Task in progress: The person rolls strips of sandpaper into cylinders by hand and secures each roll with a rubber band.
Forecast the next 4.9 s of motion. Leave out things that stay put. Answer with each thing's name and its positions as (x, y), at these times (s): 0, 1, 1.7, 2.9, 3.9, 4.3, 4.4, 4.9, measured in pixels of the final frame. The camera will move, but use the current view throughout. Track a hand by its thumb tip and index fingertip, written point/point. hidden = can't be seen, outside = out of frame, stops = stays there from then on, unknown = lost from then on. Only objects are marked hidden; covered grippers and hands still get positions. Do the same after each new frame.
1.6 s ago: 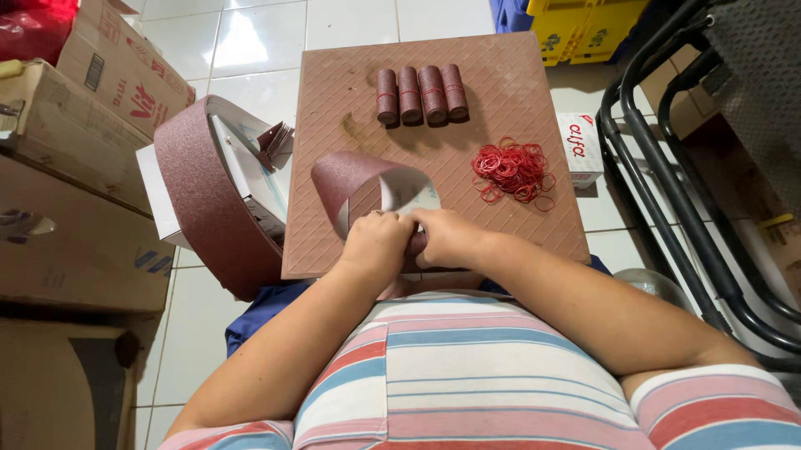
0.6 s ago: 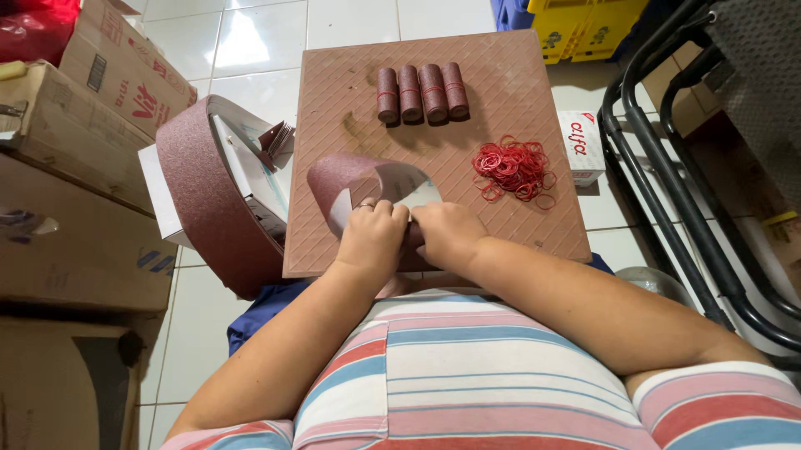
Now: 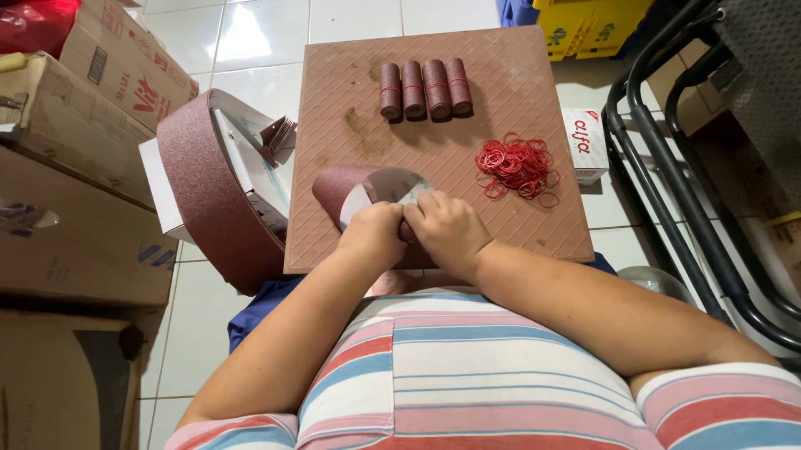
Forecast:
maroon sandpaper strip (roll): (373, 195) (401, 183) (404, 183) (409, 200) (429, 163) (423, 168) (423, 167) (403, 194)
left hand: (400, 239)/(399, 228) (406, 244)/(405, 231) (400, 247)/(398, 233) (411, 250)/(400, 231) (419, 233)/(406, 216) (414, 237)/(399, 219) (416, 238)/(400, 218) (409, 230)/(404, 212)
right hand: (420, 219)/(416, 212) (425, 235)/(421, 218) (419, 250)/(414, 225) (433, 172)/(415, 213) (369, 187)/(384, 200) (361, 192)/(376, 200) (361, 194)/(378, 201) (367, 176)/(392, 190)

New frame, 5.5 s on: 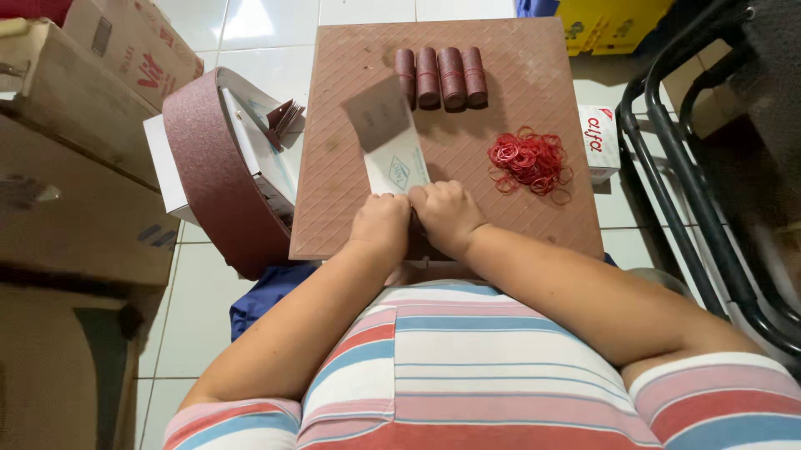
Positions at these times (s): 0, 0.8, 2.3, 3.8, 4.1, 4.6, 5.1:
maroon sandpaper strip (roll): (398, 177) (399, 183) (411, 187) (419, 177) (410, 180) (418, 185) (411, 187)
left hand: (395, 218)/(397, 214) (411, 233)/(405, 232) (403, 236)/(403, 228) (409, 202)/(407, 202) (415, 218)/(406, 214) (407, 200)/(406, 198) (414, 215)/(403, 207)
right hand: (422, 209)/(419, 200) (423, 218)/(420, 210) (423, 241)/(417, 222) (419, 225)/(419, 211) (426, 197)/(423, 195) (425, 221)/(422, 208) (425, 208)/(420, 192)

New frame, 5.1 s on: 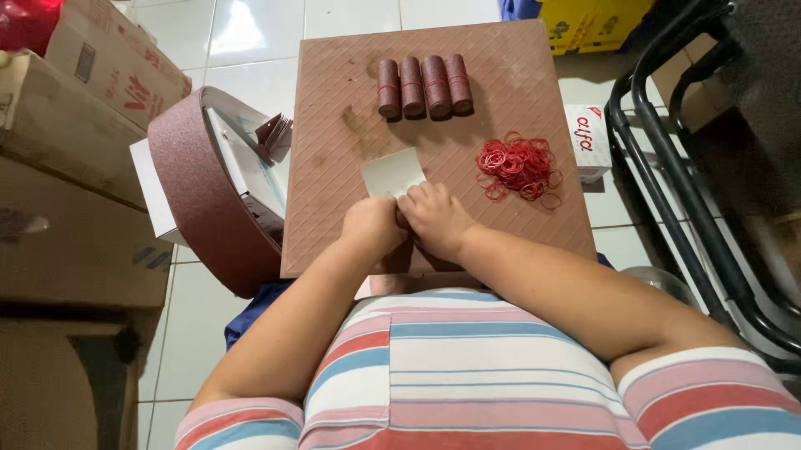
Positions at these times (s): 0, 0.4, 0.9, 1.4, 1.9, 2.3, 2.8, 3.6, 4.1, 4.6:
maroon sandpaper strip (roll): (399, 200) (401, 204) (402, 212) (402, 221) (401, 222) (409, 221) (404, 221) (406, 220) (420, 219) (406, 205)
left hand: (405, 227)/(393, 220) (399, 237)/(388, 214) (400, 237)/(393, 230) (388, 237)/(386, 221) (404, 246)/(396, 229) (396, 229)/(396, 217) (405, 244)/(397, 196) (405, 237)/(398, 214) (428, 256)/(411, 208) (427, 201)/(420, 201)
right hand: (415, 220)/(409, 205) (416, 234)/(410, 210) (417, 239)/(410, 213) (411, 245)/(408, 220) (416, 225)/(410, 215) (419, 239)/(411, 209) (416, 236)/(413, 209) (418, 230)/(402, 197) (419, 233)/(414, 199) (406, 260)/(405, 166)

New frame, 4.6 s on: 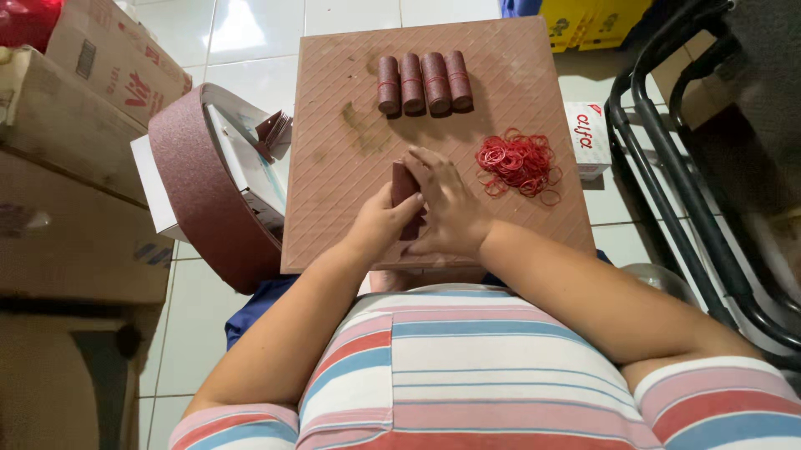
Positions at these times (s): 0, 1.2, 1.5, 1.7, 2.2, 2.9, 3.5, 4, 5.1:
maroon sandpaper strip (roll): (405, 200) (402, 207) (403, 210) (407, 212) (416, 215) (428, 218) (424, 209) (394, 197) (369, 191)
red rubber band: hidden hidden (526, 190) (526, 188) (493, 191) (451, 196) (416, 219) (406, 206) (401, 207)
left hand: (426, 196)/(420, 196) (416, 198)/(410, 210) (417, 203)/(412, 213) (422, 206)/(415, 216) (433, 221)/(425, 222) (442, 239)/(430, 213) (437, 230)/(421, 202) (412, 195)/(404, 194) (383, 181)/(381, 189)
right hand: (406, 254)/(405, 160) (534, 182)/(531, 173) (531, 187)/(528, 179) (527, 182)/(524, 172) (497, 194)/(490, 181) (449, 218)/(445, 173) (427, 231)/(424, 188) (434, 238)/(438, 236) (451, 224)/(468, 226)

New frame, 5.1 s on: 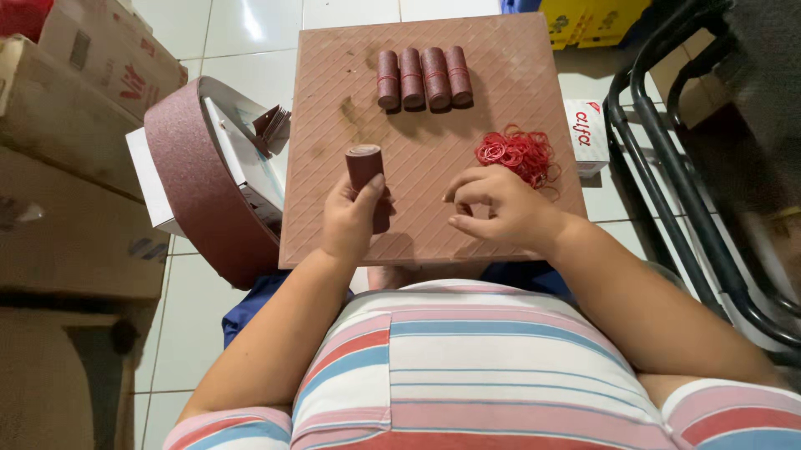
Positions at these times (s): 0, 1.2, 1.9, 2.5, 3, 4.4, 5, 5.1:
maroon sandpaper strip (roll): (368, 188) (425, 212) (438, 227) (440, 214) (440, 211) (480, 79) (475, 68) (473, 68)
red rubber band: (400, 204) (418, 217) hidden hidden hidden (481, 79) hidden hidden
left hand: (382, 178)/(380, 186) (442, 235)/(421, 201) (433, 251)/(428, 194) (435, 241)/(428, 202) (434, 242)/(426, 208) (397, 203)/(391, 174) stops
right hand: (450, 221)/(467, 223) (428, 244)/(432, 182) (430, 244)/(425, 214) (434, 229)/(435, 199) (431, 225)/(435, 202) (479, 79)/(490, 77) (448, 105)/(476, 57) (445, 105)/(472, 58)

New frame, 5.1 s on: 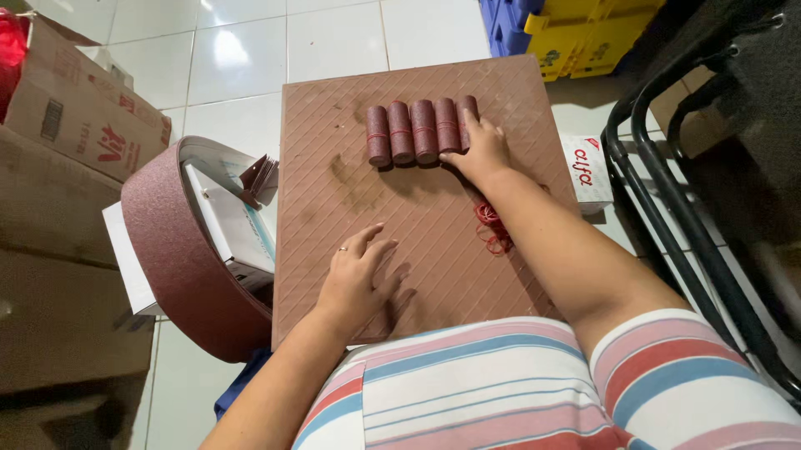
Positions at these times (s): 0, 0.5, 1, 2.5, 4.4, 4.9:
long maroon sandpaper strip: (178, 256) (178, 256) (181, 253) (221, 223) hidden (398, 119)
left hand: (402, 277)/(395, 245) (394, 272)/(385, 241) (230, 271)/(158, 283) (185, 196)/(141, 169) (220, 232)/(166, 216) (426, 308)/(420, 266)
right hand: (441, 157)/(466, 107) (439, 163)/(469, 104) (461, 193)/(483, 135) (291, 248)/(291, 223) unknown

